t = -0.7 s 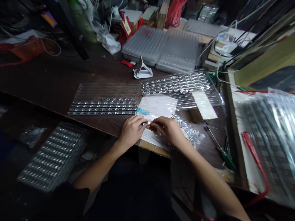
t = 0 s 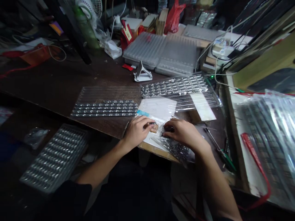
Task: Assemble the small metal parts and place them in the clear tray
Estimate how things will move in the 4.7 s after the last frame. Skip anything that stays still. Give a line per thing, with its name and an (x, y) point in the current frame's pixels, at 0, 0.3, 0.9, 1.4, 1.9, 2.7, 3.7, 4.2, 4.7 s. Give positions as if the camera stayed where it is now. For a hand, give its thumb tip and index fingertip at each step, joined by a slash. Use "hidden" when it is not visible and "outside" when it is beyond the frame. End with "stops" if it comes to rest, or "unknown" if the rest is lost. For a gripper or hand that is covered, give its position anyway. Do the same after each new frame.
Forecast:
small shiny metal part: (153, 125) (157, 125) (156, 125) (132, 100) (130, 98) hidden hidden hidden hidden
small shiny metal part: hidden hidden hidden hidden hidden hidden (175, 94) (147, 121) (148, 124)
left hand: (153, 124)/(155, 123) (156, 127)/(157, 125) (154, 126)/(156, 125) (130, 100)/(132, 98) (130, 98)/(131, 97) (135, 98)/(136, 98) (174, 95)/(175, 94) (144, 122)/(146, 119) (146, 123)/(147, 122)
right hand: (163, 131)/(164, 127) (164, 130)/(163, 132) (162, 132)/(161, 134) (154, 126)/(147, 125) (150, 128)/(147, 127) (150, 131)/(146, 130) (151, 129)/(145, 129) (151, 128)/(146, 128) (154, 128)/(148, 127)

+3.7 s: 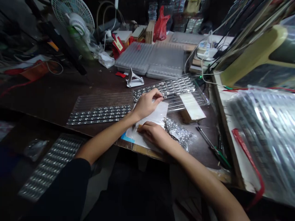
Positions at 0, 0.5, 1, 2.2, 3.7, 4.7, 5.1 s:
small shiny metal part: (163, 97) (139, 124) (140, 127) (138, 125) (139, 126) (149, 128) (149, 128)
left hand: (162, 98)/(163, 97) (137, 125)/(139, 123) (138, 126)/(139, 126) (136, 124)/(136, 124) (138, 127)/(138, 126) (147, 129)/(146, 129) (147, 129)/(146, 129)
right hand: (143, 132)/(138, 132) (144, 131)/(138, 131) (145, 130)/(141, 130) (147, 127)/(142, 129) (144, 132)/(140, 132) (157, 126)/(156, 128) (157, 126)/(153, 127)

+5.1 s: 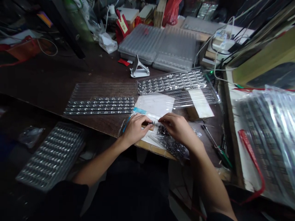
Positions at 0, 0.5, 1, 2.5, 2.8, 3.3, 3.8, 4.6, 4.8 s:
small shiny metal part: (153, 123) (153, 122) (132, 97) hidden hidden hidden hidden hidden hidden
small shiny metal part: hidden hidden hidden hidden hidden hidden (176, 88) (150, 123) (149, 124)
left hand: (152, 124)/(151, 124) (150, 122)/(150, 122) (129, 96)/(134, 95) (189, 88)/(188, 86) (184, 88)/(185, 89) (176, 91)/(176, 90) (174, 89)/(176, 90) (148, 125)/(149, 123) (148, 125)/(149, 124)
right hand: (162, 121)/(158, 122) (159, 121)/(156, 121) (148, 126)/(146, 126) (164, 122)/(159, 123) (163, 122)/(159, 122) (162, 123)/(157, 123) (161, 123)/(157, 123) (159, 122)/(154, 122) (157, 124)/(151, 124)

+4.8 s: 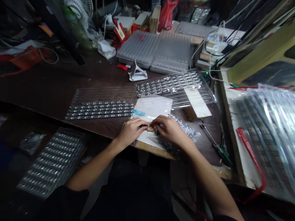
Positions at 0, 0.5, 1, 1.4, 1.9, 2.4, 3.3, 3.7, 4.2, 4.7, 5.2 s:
small shiny metal part: (149, 125) (145, 123) (144, 123) (152, 125) (152, 122) (126, 96) hidden hidden hidden hidden hidden
small shiny metal part: hidden hidden hidden hidden hidden hidden hidden hidden (155, 103) (146, 123) (148, 124)
left hand: (148, 126)/(149, 125) (144, 124)/(145, 123) (143, 123)/(144, 121) (152, 125)/(152, 125) (150, 123)/(150, 123) (125, 97)/(127, 95) (167, 91)/(169, 91) (174, 93)/(173, 92) (152, 101)/(158, 101) (146, 124)/(146, 122) (146, 125)/(147, 123)
right hand: (157, 125)/(151, 125) (151, 124)/(146, 124) (152, 126)/(149, 125) (161, 130)/(160, 131) (159, 125)/(158, 126) (148, 125)/(146, 127) (149, 128)/(144, 124) (161, 132)/(158, 131) (159, 130)/(158, 130) (158, 127)/(155, 125) (160, 131)/(155, 130)

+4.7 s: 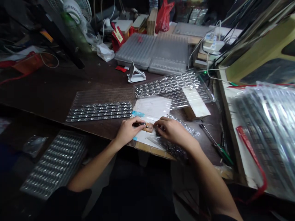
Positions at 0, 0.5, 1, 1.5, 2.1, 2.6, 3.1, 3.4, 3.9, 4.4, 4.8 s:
small shiny metal part: (145, 125) (147, 125) (147, 127) (142, 124) (141, 125) (152, 125) (151, 125) (152, 125) (129, 103) hidden hidden
left hand: (145, 125)/(145, 123) (145, 126)/(146, 124) (145, 127)/(147, 126) (140, 125)/(142, 123) (140, 124)/(141, 123) (150, 126)/(150, 124) (150, 126)/(150, 127) (150, 126)/(150, 126) (127, 101)/(129, 101) (127, 101)/(128, 102) (120, 101)/(123, 100)
right hand: (157, 128)/(154, 126) (159, 131)/(155, 131) (155, 122)/(151, 123) (149, 129)/(146, 129) (147, 129)/(145, 129) (158, 133)/(158, 132) (160, 124)/(158, 125) (159, 122)/(157, 122) (149, 129)/(146, 129) (154, 123)/(151, 121) (160, 132)/(159, 133)

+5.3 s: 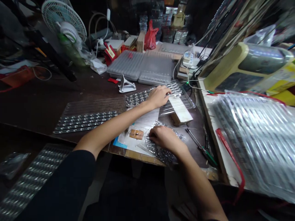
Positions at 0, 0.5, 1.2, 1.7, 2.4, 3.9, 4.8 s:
small shiny metal part: hidden (175, 95) (136, 132) (137, 133) (131, 133) (123, 121) hidden
left hand: (168, 95)/(171, 94) (173, 97)/(174, 96) (136, 133)/(135, 132) (136, 133)/(135, 132) (131, 133)/(131, 132) (123, 122)/(124, 119) (123, 107)/(124, 107)
right hand: (153, 137)/(151, 138) (151, 132)/(149, 134) (147, 129)/(143, 130) (146, 130)/(141, 130) (137, 135)/(135, 135) (138, 134)/(134, 135) (152, 138)/(151, 137)

